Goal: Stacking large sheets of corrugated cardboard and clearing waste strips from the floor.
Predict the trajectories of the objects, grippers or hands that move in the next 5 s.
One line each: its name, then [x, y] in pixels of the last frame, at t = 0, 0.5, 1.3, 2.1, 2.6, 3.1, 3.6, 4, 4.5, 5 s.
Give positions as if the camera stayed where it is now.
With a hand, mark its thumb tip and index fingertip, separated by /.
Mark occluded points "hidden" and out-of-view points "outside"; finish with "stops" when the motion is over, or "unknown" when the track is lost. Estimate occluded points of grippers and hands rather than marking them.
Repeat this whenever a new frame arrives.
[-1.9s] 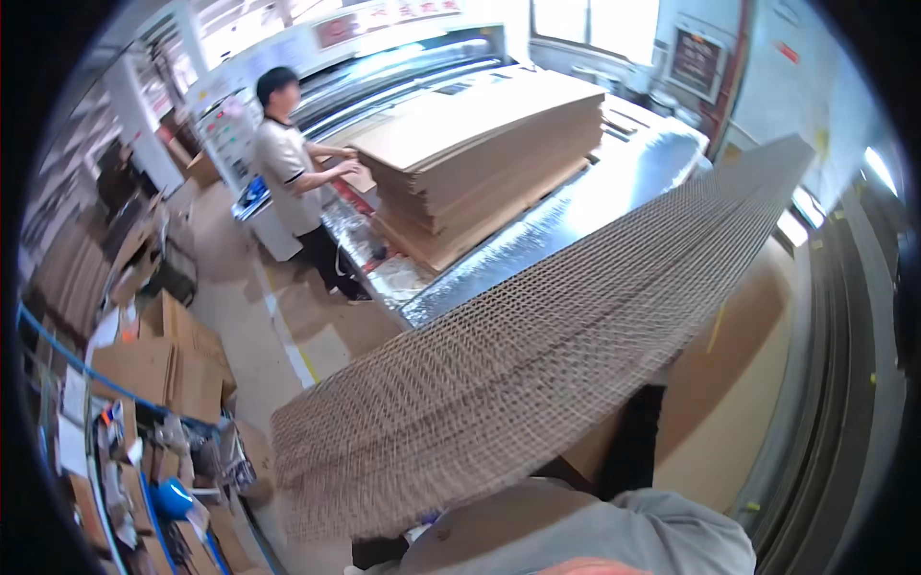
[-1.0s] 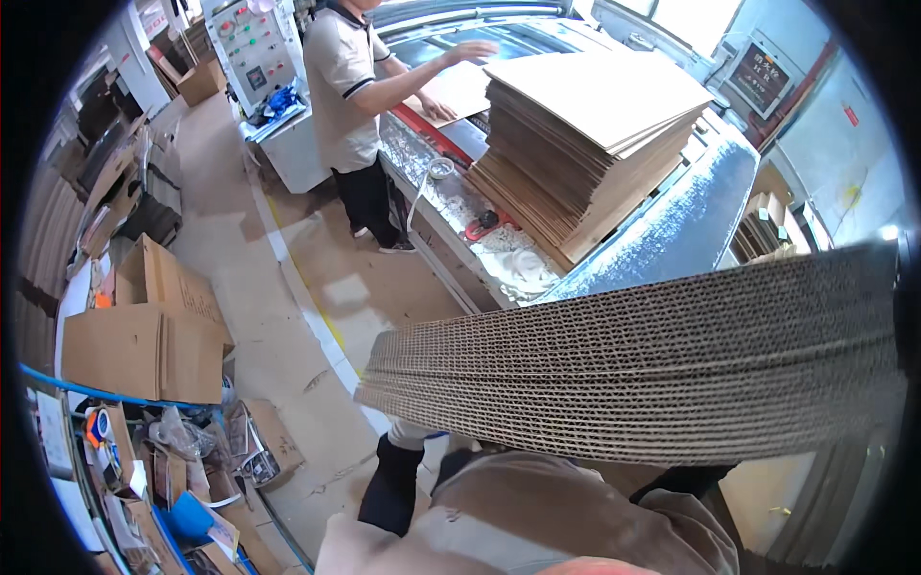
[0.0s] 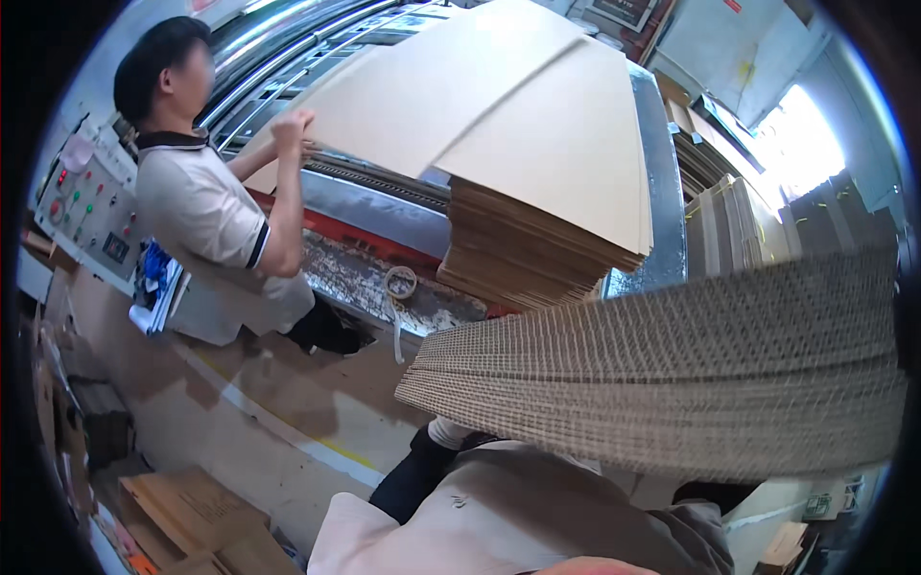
bundle of corrugated cardboard sheets: [655, 377] [629, 136] [536, 142] [566, 155] [570, 135] [578, 142] stops
left hand: [509, 397]/[518, 368] [534, 311]/[538, 287] [493, 232]/[502, 233] [383, 225]/[397, 221] [388, 99]/[417, 106] [409, 117]/[444, 122] [390, 179]/[408, 180] [401, 404]/[408, 410] [457, 412]/[459, 417] [544, 489]/[535, 486]
right hand: [833, 354]/[827, 339] [763, 109]/[753, 107] [628, 92]/[615, 98] [660, 170]/[643, 162] [656, 207]/[631, 189] [666, 215]/[643, 191] [643, 274]/[635, 254] [556, 477]/[550, 474] [561, 493]/[559, 488] [566, 551]/[561, 547]

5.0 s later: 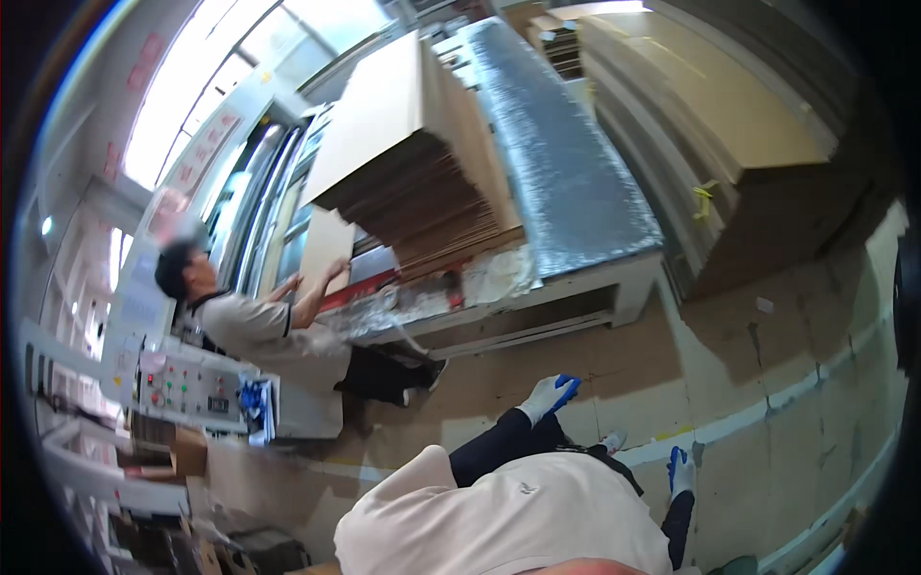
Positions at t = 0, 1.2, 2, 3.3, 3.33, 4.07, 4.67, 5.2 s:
left hand: [570, 382]/[570, 386] [721, 323]/[717, 326] [817, 135]/[815, 129] unknown
right hand: [673, 445]/[669, 445] [737, 432]/[731, 435] [822, 292]/[824, 292] unknown

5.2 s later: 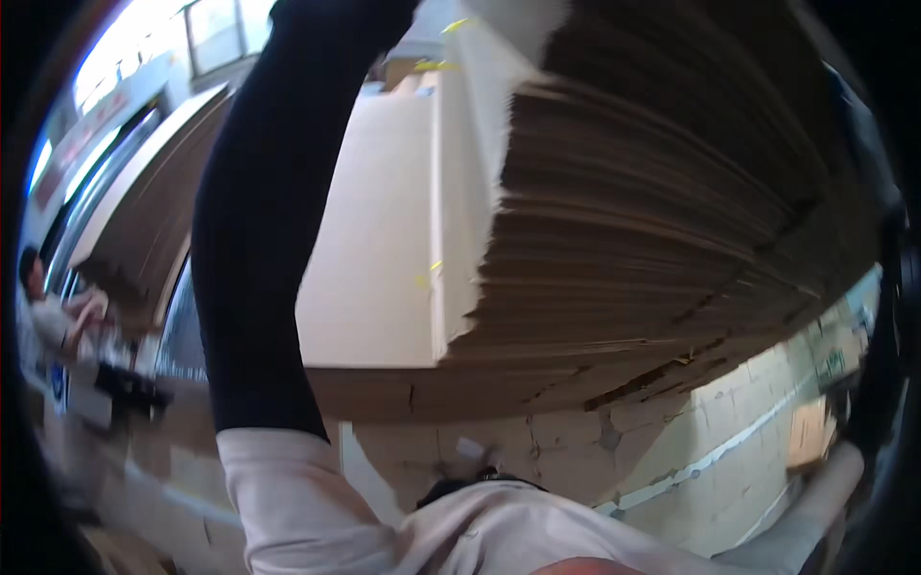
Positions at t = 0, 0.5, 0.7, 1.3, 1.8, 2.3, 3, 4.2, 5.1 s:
right hand: [853, 110]/[837, 71] [806, 94]/[815, 60] unknown

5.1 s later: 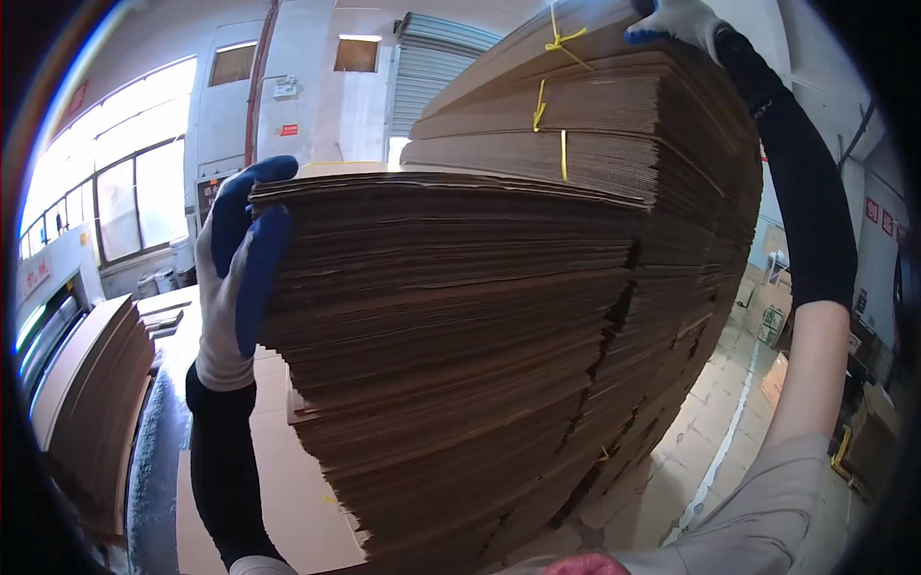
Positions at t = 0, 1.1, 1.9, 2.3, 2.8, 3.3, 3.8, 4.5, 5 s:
yellow plastic strap: [560, 43] [560, 43] [560, 43] [574, 38] [605, 10] [786, 413] hidden hidden hidden
bundle of flat brown cardboard sheets: [576, 32] [596, 43] [597, 45] [591, 51] stops
left hand: [268, 211]/[285, 164] [262, 231]/[281, 173] [279, 219]/[287, 162] [294, 225]/[298, 163] [292, 209]/[295, 156] [280, 200]/[301, 156] stops
right hand: [633, 40]/outside [657, 35]/[674, 13] [636, 28]/outside [550, 42]/[565, 47] [648, 57]/[633, 65] [765, 510]/[752, 511] [620, 573]/[630, 553] [644, 497]/[658, 473] [665, 423]/[693, 376]

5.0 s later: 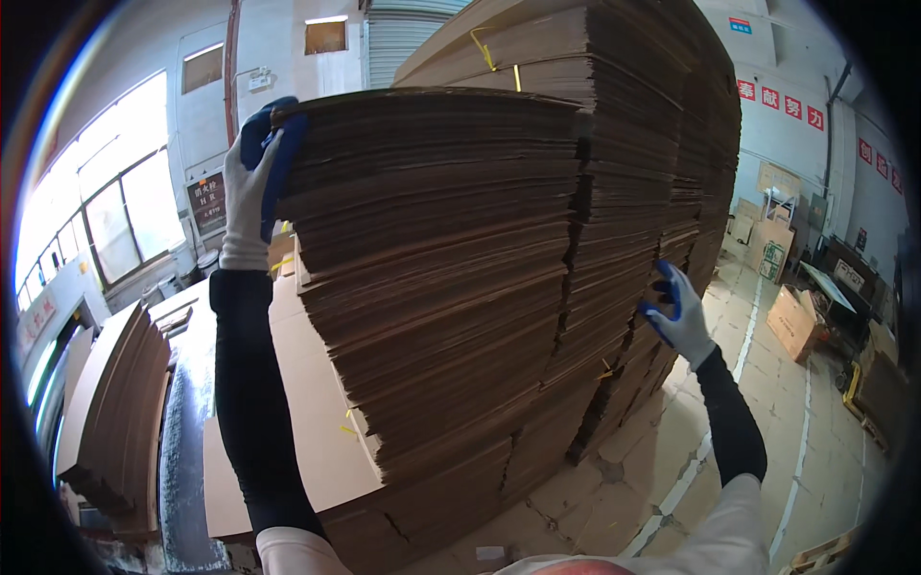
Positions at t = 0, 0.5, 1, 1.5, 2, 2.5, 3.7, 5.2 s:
bundle of corrugated cardboard sheets: [432, 125] [432, 125] [432, 125] [409, 124] [387, 143] [437, 112] [354, 120] [348, 72]
left hand: [282, 126]/[286, 105] [273, 125]/[280, 103] [268, 125]/[277, 106] [235, 128]/[269, 97] [224, 180]/[252, 107] [284, 241]/[273, 216] [346, 234]/[302, 164] [347, 89]/[343, 49]
right hand: [646, 311]/[665, 264] [584, 316]/[603, 264] [569, 235]/[603, 169] [530, 145]/[544, 74] [533, 152]/[541, 79] [574, 140]/[587, 81] [490, 99]/[491, 24] [482, 31]/outside

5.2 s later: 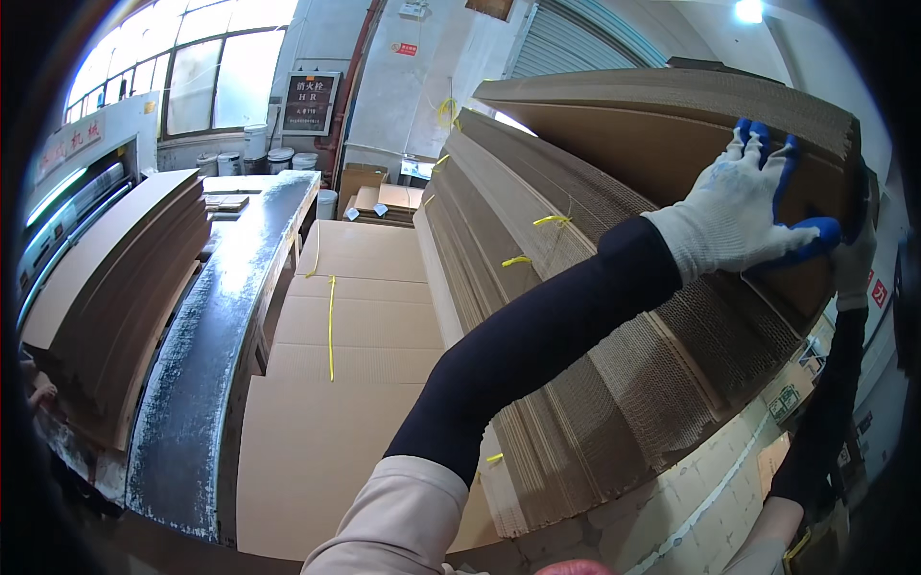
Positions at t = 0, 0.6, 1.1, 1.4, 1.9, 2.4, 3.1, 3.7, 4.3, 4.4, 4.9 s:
bundle of corrugated cardboard sheets: [705, 122] [674, 88] [536, 55] [539, 74] [581, 72] [180, 56] [380, 208] [376, 276] [394, 323] [420, 351] [357, 521]
left hand: [816, 242]/[773, 140] [631, 340]/[629, 274] [374, 11]/[444, 70] [500, 75]/[527, 55] [484, 75]/[525, 25] unknown
right hand: [825, 212]/[860, 171] [775, 92]/[788, 29] [579, 130]/[611, 6] [611, 202]/[650, 38] [708, 193]/[725, 83] unknown

